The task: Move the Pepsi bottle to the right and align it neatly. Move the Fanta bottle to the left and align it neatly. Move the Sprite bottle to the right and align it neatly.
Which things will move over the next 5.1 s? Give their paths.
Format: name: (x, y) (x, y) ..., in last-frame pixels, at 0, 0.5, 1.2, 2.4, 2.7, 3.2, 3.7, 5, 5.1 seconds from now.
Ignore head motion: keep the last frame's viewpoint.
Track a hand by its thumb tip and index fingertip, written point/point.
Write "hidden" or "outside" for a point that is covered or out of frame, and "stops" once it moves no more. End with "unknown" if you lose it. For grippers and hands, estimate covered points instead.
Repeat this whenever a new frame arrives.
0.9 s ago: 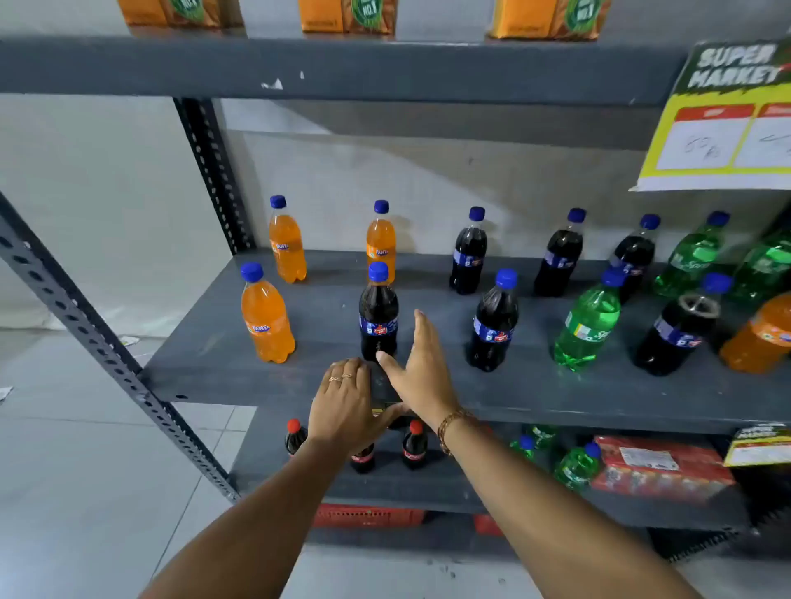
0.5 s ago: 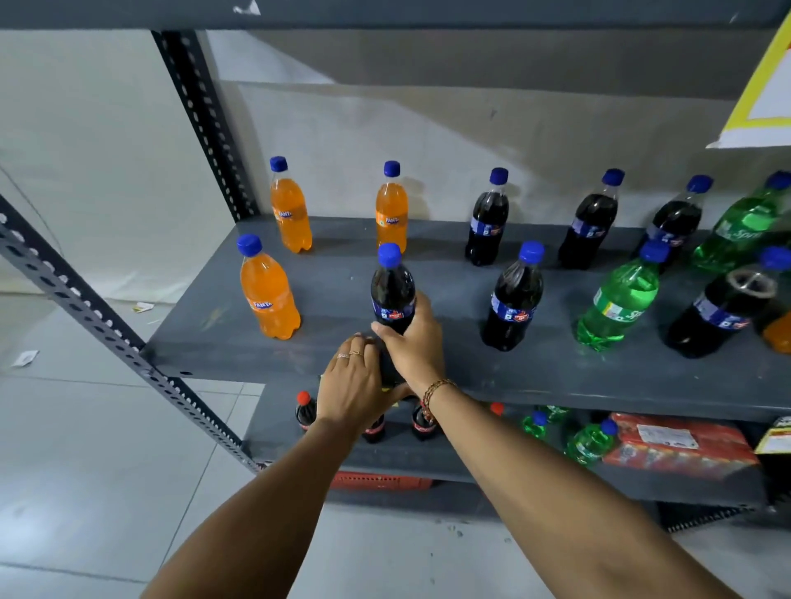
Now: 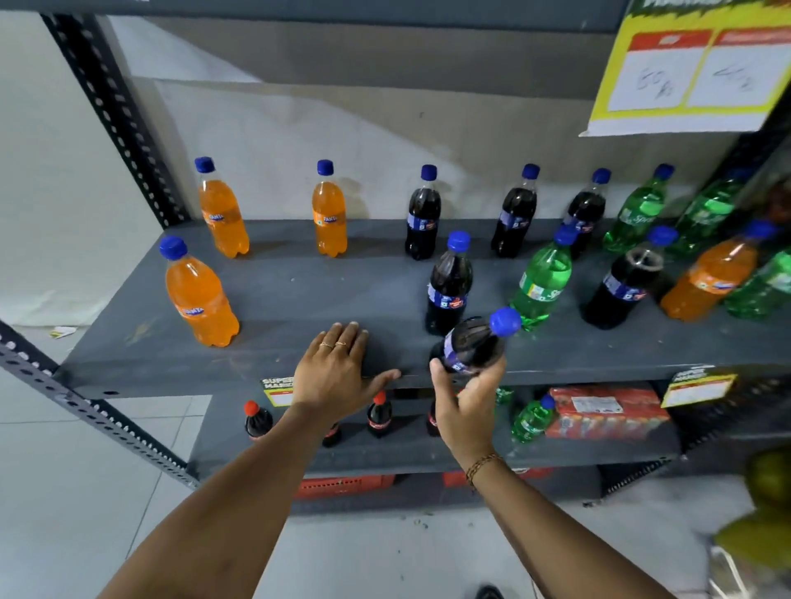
Pepsi bottle with blue cap: (472, 345) (509, 300) stops
orange Fanta bottle: (713, 275) (713, 275) (734, 270) (348, 296) (342, 285) (340, 291) stops
green Sprite bottle: (543, 282) (543, 282) (543, 282) (543, 282) (543, 282) (543, 282) (542, 283) (715, 277) (719, 278)
left hand: (397, 367)/(358, 338) (407, 364)/(366, 327) (428, 346)/(381, 343) (349, 366)/(313, 360) (345, 370)/(311, 361) (400, 388)/(379, 367) (450, 373)/(401, 357) (464, 368)/(401, 357) (462, 368)/(402, 357)
right hand: (434, 359)/(472, 336) (485, 322)/(529, 295) (659, 298)/(729, 300) (335, 324)/(352, 291) (325, 320)/(356, 293) (452, 332)/(478, 318) (511, 314)/(539, 287) (679, 300)/(733, 291) (689, 305)/(748, 303)

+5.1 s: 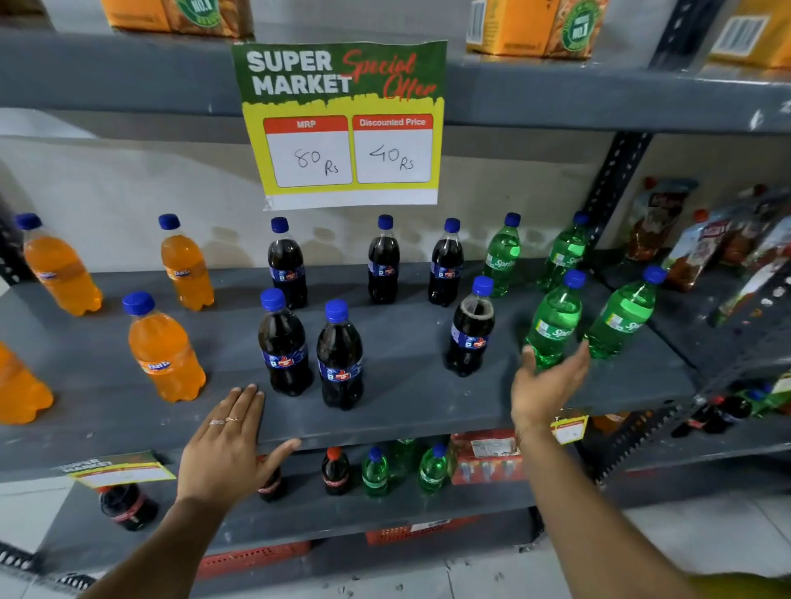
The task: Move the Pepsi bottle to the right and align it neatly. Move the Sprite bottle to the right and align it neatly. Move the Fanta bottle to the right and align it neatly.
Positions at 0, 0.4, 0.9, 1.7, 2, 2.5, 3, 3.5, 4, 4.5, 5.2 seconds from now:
Pepsi bottle with blue cap: (340, 358) (340, 359) (396, 331) stops
orange Fanta bottle: (17, 388) (17, 388) (17, 388) (17, 388) (17, 388) (17, 388) (17, 388) (17, 388) (17, 388) (8, 368) (10, 367)
left hand: (294, 430)/(246, 419) (292, 429)/(246, 417) (292, 425)/(255, 401) (312, 375)/(269, 338) (415, 405)/(398, 368) (472, 365)/(450, 333) (473, 368)/(451, 336) (402, 378)/(393, 385) (85, 396)/(23, 405) (36, 399)/(1, 386) (37, 400)/outside
right hand: (530, 347)/(580, 343) (310, 403)/(352, 354) (376, 368)/(402, 334) (368, 370)/(398, 342) (463, 365)/(487, 364) (522, 347)/(552, 332) (520, 349)/(550, 333) (461, 384)/(475, 384) (162, 407)/(186, 367) (151, 387)/(184, 362) (133, 392)/(176, 359)

